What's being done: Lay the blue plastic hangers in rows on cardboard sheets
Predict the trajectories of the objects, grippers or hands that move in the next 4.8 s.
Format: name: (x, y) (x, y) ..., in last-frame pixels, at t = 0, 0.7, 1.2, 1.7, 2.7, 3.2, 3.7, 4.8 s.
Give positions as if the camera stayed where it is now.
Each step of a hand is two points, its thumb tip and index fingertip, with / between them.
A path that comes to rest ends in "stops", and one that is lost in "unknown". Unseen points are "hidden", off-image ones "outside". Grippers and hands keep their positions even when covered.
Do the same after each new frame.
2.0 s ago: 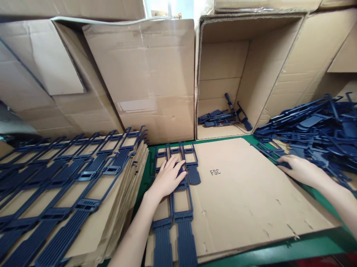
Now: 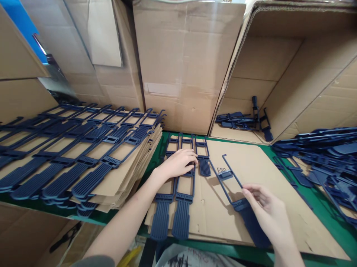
blue plastic hanger: (238, 200) (225, 200) (211, 202) (207, 203) (206, 201) stops
left hand: (194, 166)/(198, 167) (194, 166)/(197, 165) (194, 166)/(197, 165) (197, 168)/(201, 165) (202, 178)/(201, 155) stops
right hand: (245, 191)/(244, 190) (232, 190)/(231, 190) (224, 195)/(223, 193) (223, 201)/(219, 200) (204, 165)/(203, 157) (205, 165)/(201, 157) (205, 166)/(202, 156) (289, 180)/(298, 188)

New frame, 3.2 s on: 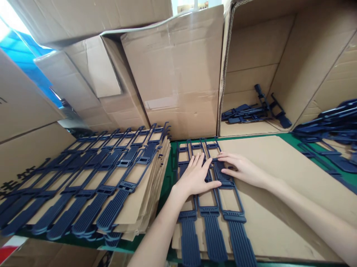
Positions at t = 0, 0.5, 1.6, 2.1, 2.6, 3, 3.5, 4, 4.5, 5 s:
blue plastic hanger: (231, 210) (231, 210) (231, 210) (231, 210) (231, 210) (231, 210) (231, 210) (231, 210) (272, 218) (262, 209)
blue plastic hanger: (330, 170) (330, 170) (337, 165) (340, 160) (343, 154) (303, 190) (316, 191) (304, 181) stops
right hand: (222, 169)/(216, 161) (223, 170)/(216, 159) (328, 168)/(343, 175) unknown

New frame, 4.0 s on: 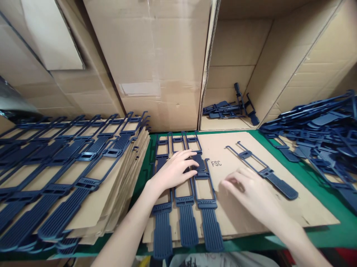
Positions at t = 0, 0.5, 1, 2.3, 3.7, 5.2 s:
blue plastic hanger: (206, 200) (236, 205) (229, 198) (209, 198) (202, 171) (202, 171)
blue plastic hanger: (263, 171) (263, 171) (263, 171) (263, 171) (213, 150) (210, 148)
left hand: (197, 173)/(200, 168) (195, 171)/(199, 158) (197, 174)/(199, 157) (196, 174)/(196, 163) (198, 176)/(198, 162) (193, 172)/(197, 159)
right hand: (226, 181)/(229, 185) (231, 183)/(233, 185) (223, 186)/(219, 182) (218, 188)/(213, 187) (212, 165)/(211, 152) (308, 115)/(308, 105)

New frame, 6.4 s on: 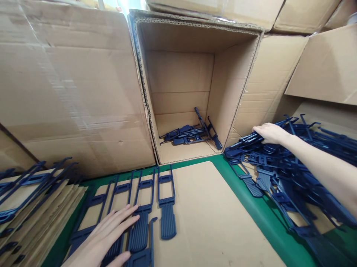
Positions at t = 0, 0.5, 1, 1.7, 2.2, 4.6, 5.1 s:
bunch of blue plastic hangers: (259, 136) (265, 129) (272, 122) (190, 130) (181, 137) (184, 146) (184, 146)
blue plastic hanger: hidden hidden hidden hidden hidden (314, 141) (301, 121)
right hand: (262, 139)/(254, 134) (267, 133)/(260, 129) (272, 126)/(264, 120) (202, 139)/(199, 130) (191, 143)/(183, 131) (303, 133)/(309, 131) (301, 125)/(296, 124)

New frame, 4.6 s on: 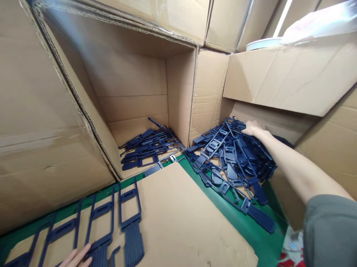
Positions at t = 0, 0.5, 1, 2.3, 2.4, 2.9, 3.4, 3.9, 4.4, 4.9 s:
blue plastic hanger: (245, 132) (235, 119) (160, 130) (158, 169) (154, 187) (182, 234) (182, 235) outside outside outside
right hand: (239, 127)/(242, 125) (235, 122)/(233, 121) (158, 137)/(155, 137) (145, 161)/(134, 158) (129, 171)/(121, 169) (142, 229)/(133, 228) (144, 228)/(140, 223) (133, 232)/(138, 215) outside/(118, 263) (121, 266)/outside

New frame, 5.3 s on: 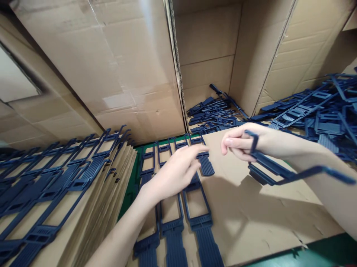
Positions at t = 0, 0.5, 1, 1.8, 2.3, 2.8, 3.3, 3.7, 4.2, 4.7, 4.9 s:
blue plastic hanger: (273, 169) (248, 160) (247, 161) (242, 167) (237, 155) (231, 170) (237, 177) (232, 187) (235, 205) (226, 218) (224, 213)
left hand: (204, 165)/(214, 152) (210, 187)/(215, 177) (206, 186)/(212, 172) (201, 188)/(205, 178) (208, 196)/(212, 176) (209, 199)/(213, 176) (190, 157)/(194, 150) (190, 160)/(202, 159) (192, 166)/(206, 165) (192, 165)/(208, 164) (194, 161)/(206, 154)
right hand: (223, 144)/(223, 157) (220, 130)/(216, 142) (217, 143)/(221, 149) (225, 166)/(218, 160) (226, 142)/(223, 140) (220, 152)/(217, 149) (224, 155)/(217, 150) (220, 165)/(213, 159) (222, 180)/(212, 174) (218, 189)/(214, 180) (221, 185)/(218, 176)

